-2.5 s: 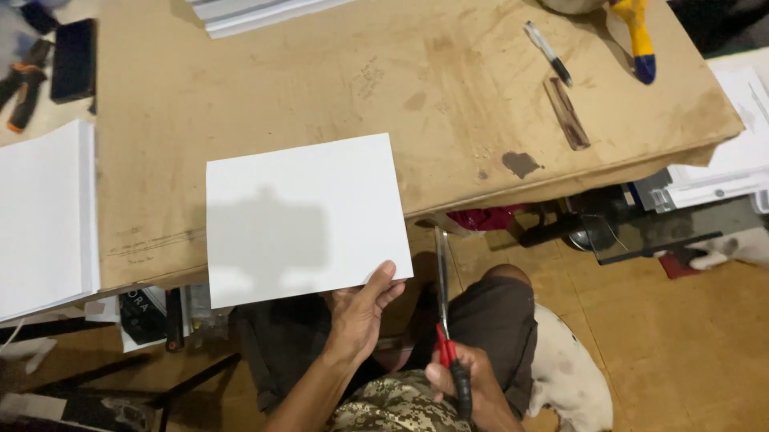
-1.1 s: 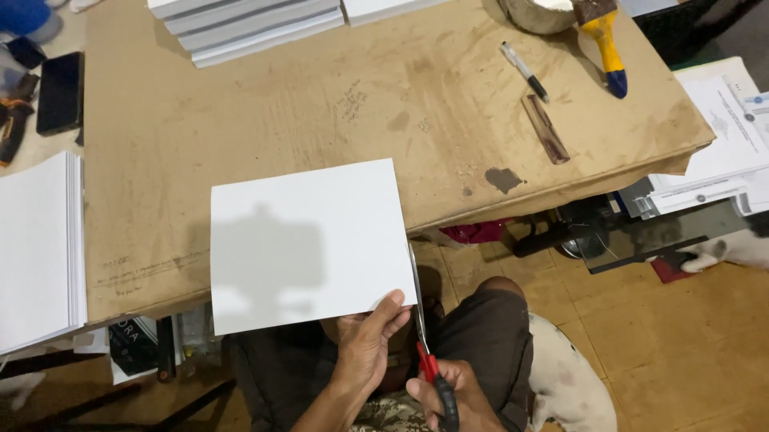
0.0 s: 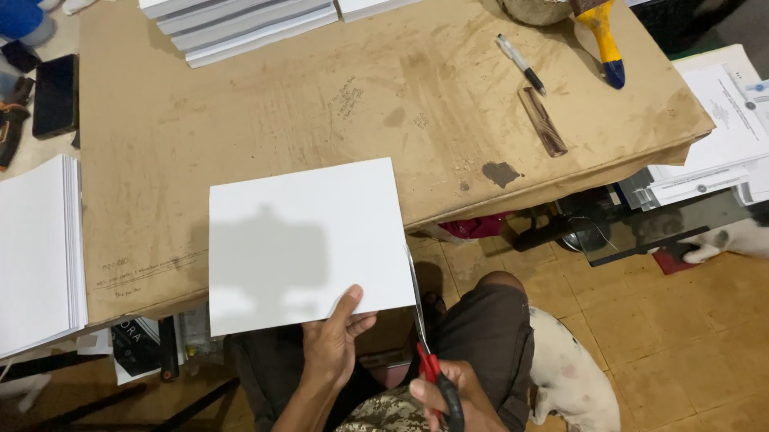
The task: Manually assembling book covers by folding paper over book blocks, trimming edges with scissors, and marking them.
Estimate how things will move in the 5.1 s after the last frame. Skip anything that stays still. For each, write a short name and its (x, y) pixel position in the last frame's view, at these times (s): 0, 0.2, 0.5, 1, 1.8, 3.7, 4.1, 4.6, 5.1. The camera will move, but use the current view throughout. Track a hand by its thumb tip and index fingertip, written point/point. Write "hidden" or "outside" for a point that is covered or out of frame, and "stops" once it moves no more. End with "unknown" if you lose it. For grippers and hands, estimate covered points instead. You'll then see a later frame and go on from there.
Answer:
white book block with blank cover: (309, 246) (317, 270) (313, 276) (313, 275) (316, 306) (310, 314) (313, 309) (317, 303) (239, 232)
scissors with red and black handles: (424, 348) (425, 339) (424, 344) (424, 348) (426, 337) (418, 339) (430, 336) (432, 363) (450, 331)
left hand: (358, 290)/(338, 273) (365, 314)/(337, 291) (364, 321)/(316, 297) (364, 322)/(331, 299) (366, 357)/(329, 338) (357, 368)/(333, 350) (362, 374)/(348, 353) (368, 358)/(351, 342) (205, 281)/(193, 255)
right hand: (411, 375)/(421, 395) (407, 361)/(406, 374) (405, 371)/(426, 380) (399, 369)/(427, 393) (406, 360)/(395, 352) (391, 371)/(384, 352) (411, 365)/(398, 375) (415, 369)/(406, 363) (452, 356)/(435, 372)

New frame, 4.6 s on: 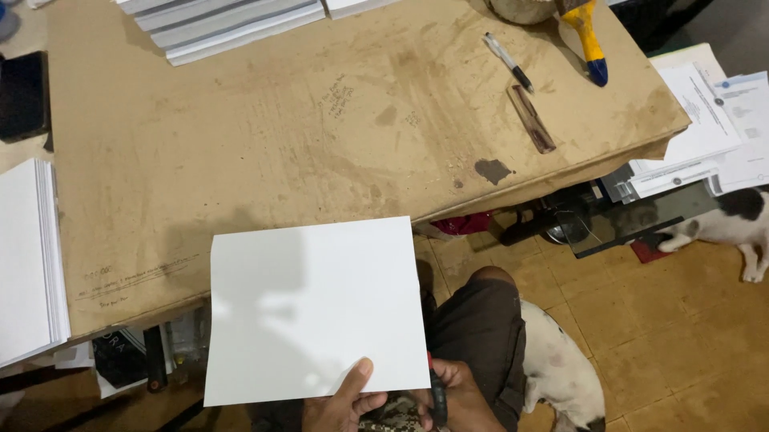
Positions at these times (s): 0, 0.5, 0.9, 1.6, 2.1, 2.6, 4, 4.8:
white book block with blank cover: (316, 311) (233, 242) (255, 184) (271, 184) (332, 177) (294, 185) (303, 171) (276, 114)
scissors with red and black handles: (431, 365) (448, 332) (484, 319) (500, 309) (469, 100) (461, 94) stops
pen with black grip: (508, 62) (508, 62) (508, 62) (508, 62) (508, 62) (508, 62) (505, 62) (526, 67)
left hand: (370, 365)/(351, 349) (200, 295)/(186, 268) (187, 199)/(194, 161) (202, 152)/(201, 163) (309, 113)/(305, 81) (257, 273)/(255, 267) (297, 211)/(322, 204) (250, 158)/(265, 149)
right hand: (415, 372)/(406, 366) (451, 357)/(435, 374) (484, 344)/(468, 352) (466, 350)/(480, 302) (474, 131)/(499, 135) (438, 128)/(443, 129) (521, 74)/(516, 79) (537, 82)/(537, 65)

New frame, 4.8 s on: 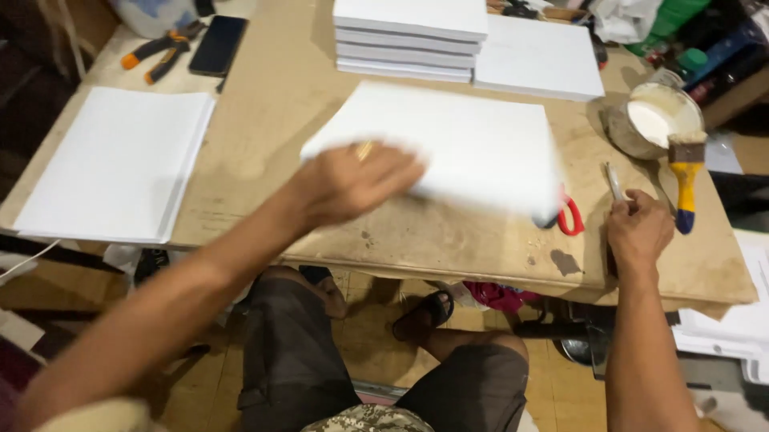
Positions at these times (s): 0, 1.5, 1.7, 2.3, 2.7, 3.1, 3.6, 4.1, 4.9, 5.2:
white book block with blank cover: (445, 144) (375, 185) (368, 183) (358, 182) (365, 182) (370, 181) stops
pen with black grip: (616, 187) (605, 208) (445, 193) (401, 159) (427, 146) (506, 171) (500, 172) (504, 172) stops
left hand: (406, 166)/(422, 165) (344, 276)/(361, 251) (340, 272)/(354, 259) (346, 271)/(340, 266) (374, 277)/(351, 253) (378, 267)/(363, 242) (375, 263)/(361, 241) (375, 247)/(412, 237) (395, 265)/(384, 212) (365, 243)/(389, 218)
right hand: (623, 204)/(627, 191) (603, 189)/(582, 186) (442, 166)/(414, 205) (378, 170)/(375, 174) (400, 150)/(399, 152) (480, 164)/(477, 162) (475, 161)/(471, 162) (478, 164)/(478, 161) stops

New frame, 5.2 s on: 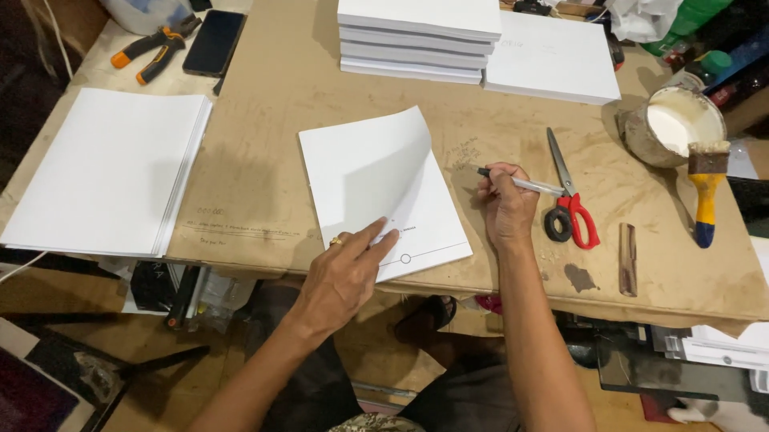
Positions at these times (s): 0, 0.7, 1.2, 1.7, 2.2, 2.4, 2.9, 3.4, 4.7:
pen with black grip: (521, 182) (507, 176) (509, 175) (508, 175) (510, 177) (512, 178) (503, 178) (500, 178) (564, 181)
left hand: (374, 261)/(399, 235) (402, 278)/(401, 237) (403, 280)/(399, 236) (403, 278)/(398, 235) (393, 265)/(404, 240) (402, 271)/(397, 242) (316, 277)/(307, 259) (319, 289)/(299, 271) (377, 310)/(373, 269)
right hand: (491, 170)/(489, 165) (494, 164)/(495, 146) (498, 163)/(501, 145) (496, 164)/(499, 145) (499, 165)/(501, 146) (499, 167)/(504, 146) (493, 167)/(493, 150) (490, 168)/(492, 150) (539, 161)/(541, 160)

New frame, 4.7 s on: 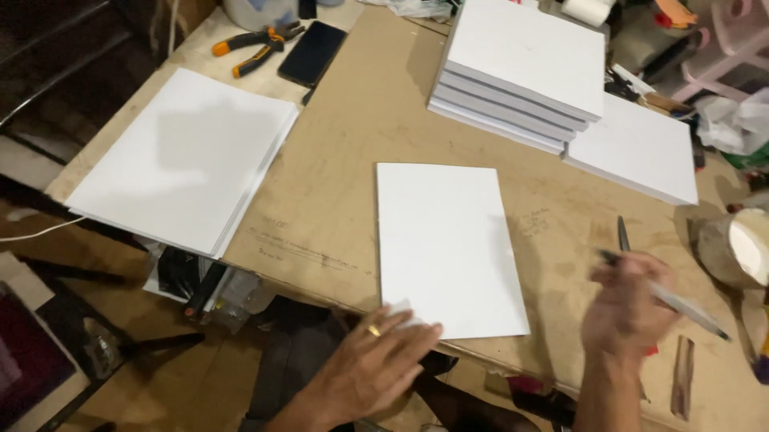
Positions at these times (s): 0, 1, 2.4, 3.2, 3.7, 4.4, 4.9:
white book block with blank cover: (447, 250) (440, 252) (419, 340) outside (530, 146) (532, 44) (531, 42)
pen with black grip: (667, 298) (480, 241) (571, 287) stops
left hand: (422, 369)/(436, 331) (404, 346)/(414, 331) (378, 390)/(364, 337) (327, 416)/(396, 311) (446, 134)/(427, 91) (468, 25)/(451, 37) (469, 18)/(460, 3)
right hand: (631, 262)/(631, 260) (452, 240)/(448, 249) outside/(385, 431) outside (609, 177)/(600, 203) (604, 77)/(609, 86) (608, 73)/(597, 85)

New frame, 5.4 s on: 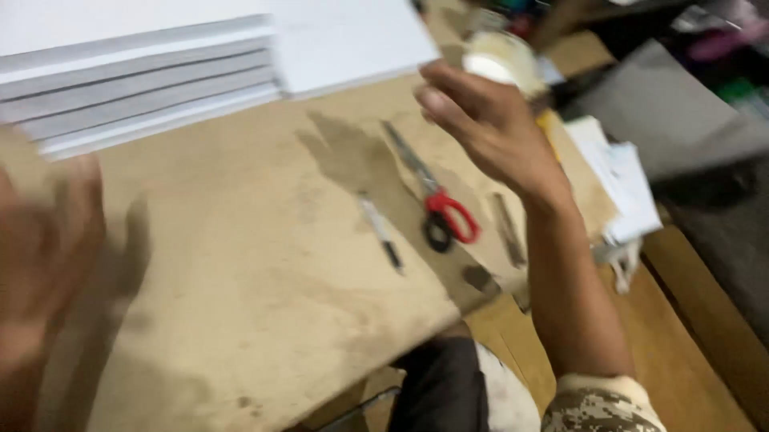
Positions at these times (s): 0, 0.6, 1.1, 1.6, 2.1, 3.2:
book block with printed title page: (597, 168) (597, 168) (597, 168) (615, 200) (617, 189) (749, 234)
left hand: (52, 198)/(139, 204) (269, 366)/(257, 343) (248, 364)/(236, 345) (272, 378)/(259, 341) (270, 368)/(261, 338) (301, 370)/(294, 354)
right hand: (424, 98)/(417, 85) (608, 260)/(603, 254) (600, 249)/(612, 245) (614, 253)/(621, 252) (644, 227)/(642, 224) outside

